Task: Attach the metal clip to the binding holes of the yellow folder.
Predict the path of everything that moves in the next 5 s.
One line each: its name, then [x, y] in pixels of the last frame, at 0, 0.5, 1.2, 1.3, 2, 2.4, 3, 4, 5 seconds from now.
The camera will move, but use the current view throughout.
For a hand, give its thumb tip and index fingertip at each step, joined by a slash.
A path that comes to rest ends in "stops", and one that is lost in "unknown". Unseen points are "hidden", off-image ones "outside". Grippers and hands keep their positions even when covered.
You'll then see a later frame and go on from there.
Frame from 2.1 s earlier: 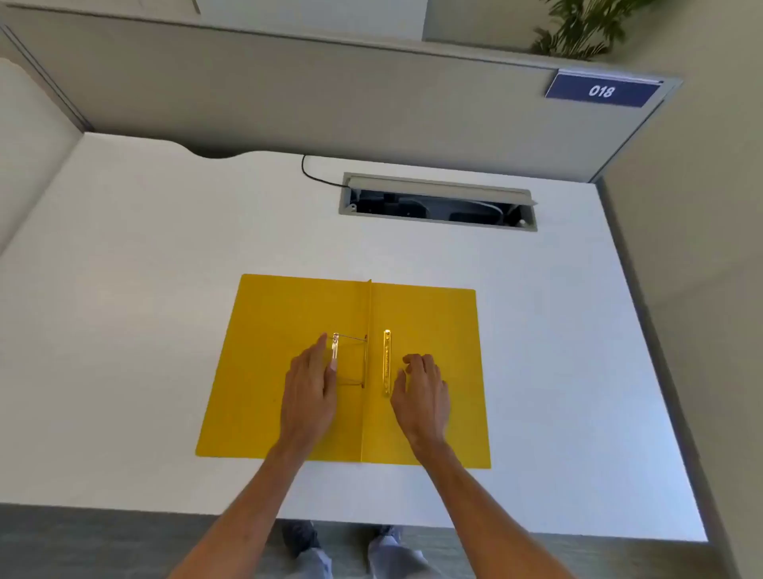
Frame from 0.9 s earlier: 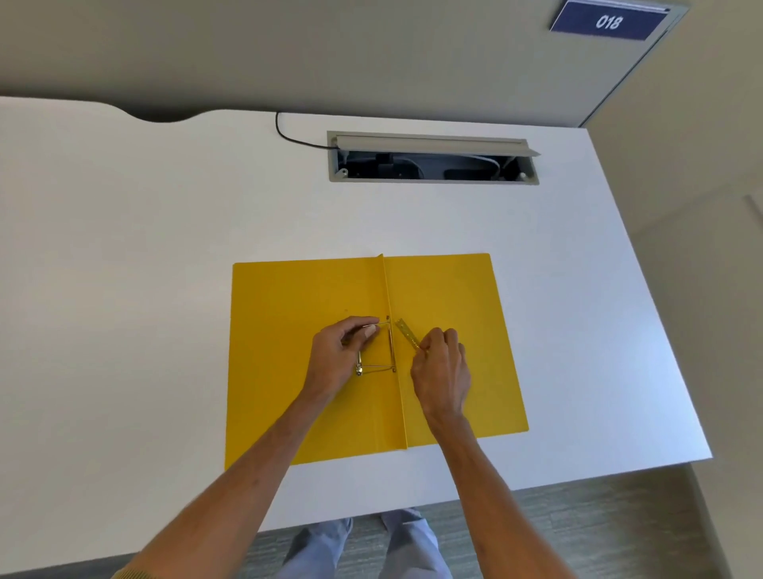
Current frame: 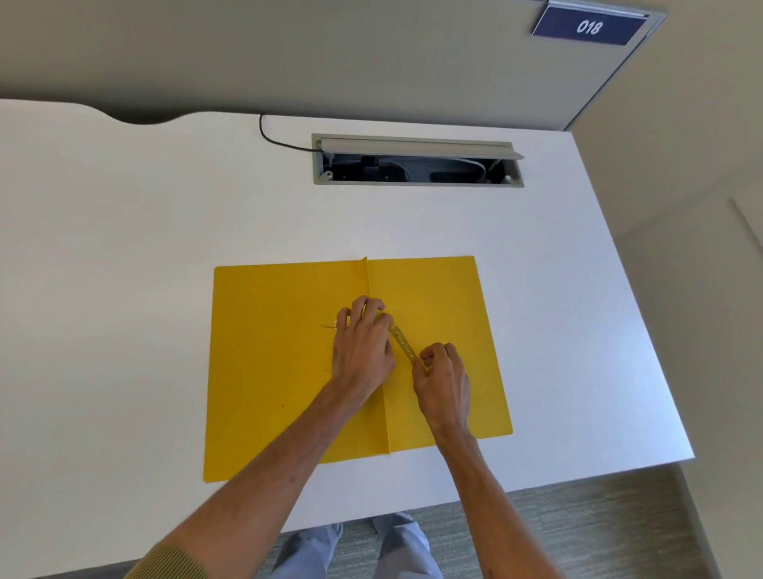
gold metal clip bar: [411, 353] [414, 361] [405, 348] [401, 343] [387, 344] [405, 348] [401, 341] [393, 344] [391, 339]
left hand: [384, 338]/[387, 325] [389, 339]/[389, 328] [319, 310]/[316, 297] [321, 328]/[320, 313] [367, 329]/[369, 321] [385, 326]/[388, 320] [384, 325]/[387, 319] [379, 323]/[383, 307] [380, 369]/[377, 351]
right hand: [423, 362]/[425, 358] [435, 389]/[432, 386] [411, 359]/[408, 358] [409, 357]/[403, 356] [395, 352]/[392, 356] [408, 352]/[400, 356] [404, 345]/[398, 346] [396, 349]/[391, 352] [393, 345]/[388, 345]

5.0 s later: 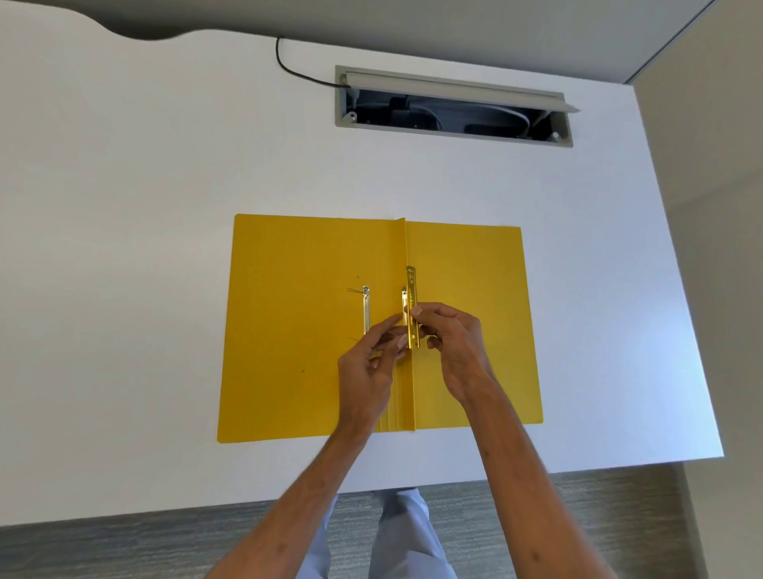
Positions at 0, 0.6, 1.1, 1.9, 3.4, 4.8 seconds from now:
gold metal clip bar: [412, 308] [414, 305] [413, 304] [405, 322] [412, 320] [412, 320]
left hand: [398, 339]/[396, 319] [404, 337]/[410, 330] [401, 337]/[406, 326] [383, 327]/[381, 311] [411, 334]/[411, 310] [428, 344]/[412, 309]
right hand: [414, 315]/[409, 314] [415, 311]/[412, 309] [415, 310]/[412, 309] [406, 323]/[408, 323] [405, 364]/[409, 345] [425, 370]/[423, 355]

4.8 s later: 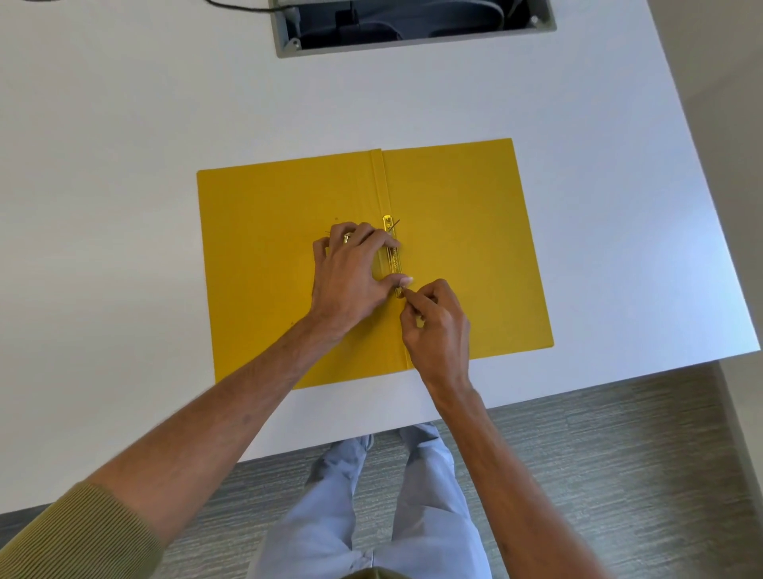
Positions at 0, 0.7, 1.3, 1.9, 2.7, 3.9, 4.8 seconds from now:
left hand: [414, 279]/[393, 245] [412, 277]/[393, 247] [395, 267]/[389, 243] [390, 272]/[390, 245] stops
right hand: [415, 306]/[411, 292] [408, 312]/[404, 307] [418, 316]/[412, 301] [391, 233]/[389, 208] [403, 223]/[407, 221] [396, 221]/[397, 211] [380, 220]/[381, 209]

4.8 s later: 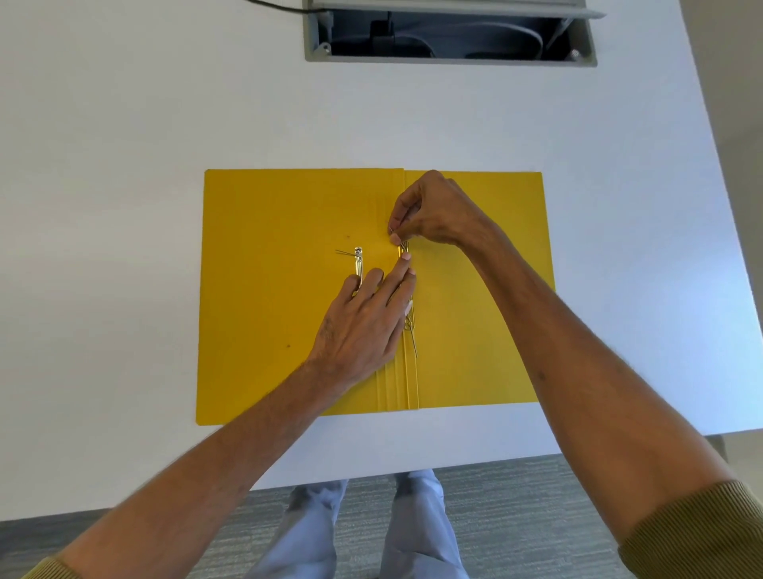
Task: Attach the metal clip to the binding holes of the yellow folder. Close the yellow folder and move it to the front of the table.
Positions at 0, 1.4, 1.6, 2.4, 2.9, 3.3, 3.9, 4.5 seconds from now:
yellow folder: [380, 290] [380, 290] [380, 290] [385, 296] [384, 302] [416, 316] [528, 288] [496, 297]
left hand: [403, 302]/[403, 268] [403, 311]/[401, 268] [404, 311]/[400, 271] [228, 300]/[199, 288] [206, 279]/[200, 272] [218, 223]/[269, 227] [467, 317]/[467, 290] [435, 300]/[409, 280]
right hand: [394, 243]/[396, 232] [402, 236]/[413, 232] [412, 260]/[404, 254] [406, 309]/[400, 281] [409, 324]/[403, 295] [362, 355]/[342, 329] [616, 297]/[609, 286] [553, 319]/[582, 297]

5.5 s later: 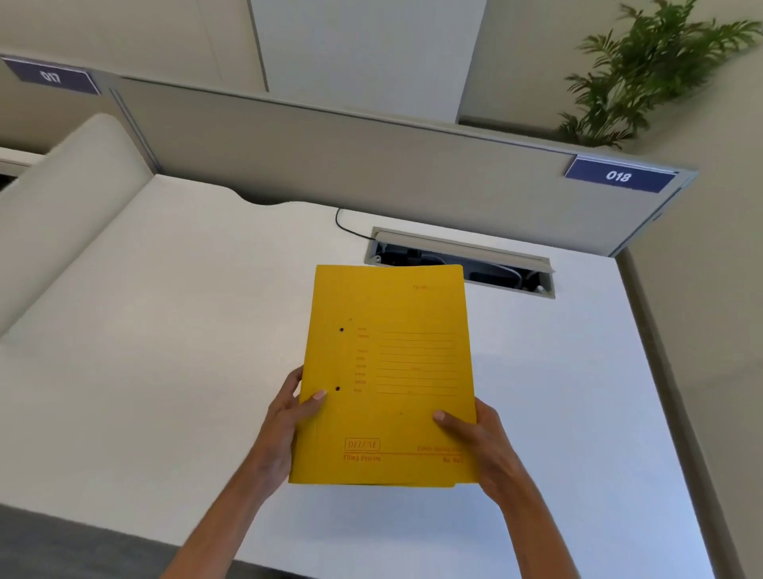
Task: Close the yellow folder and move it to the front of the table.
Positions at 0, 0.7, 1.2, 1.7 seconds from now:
yellow folder: [386, 374] [303, 269] [295, 266] [304, 265]
left hand: [321, 389]/[320, 365] [246, 272]/[244, 262] [245, 262]/[244, 254] [257, 261]/[254, 252]
right hand: [435, 412]/[439, 391] [353, 294]/[353, 286] [333, 291]/[336, 285] [339, 289]/[348, 288]

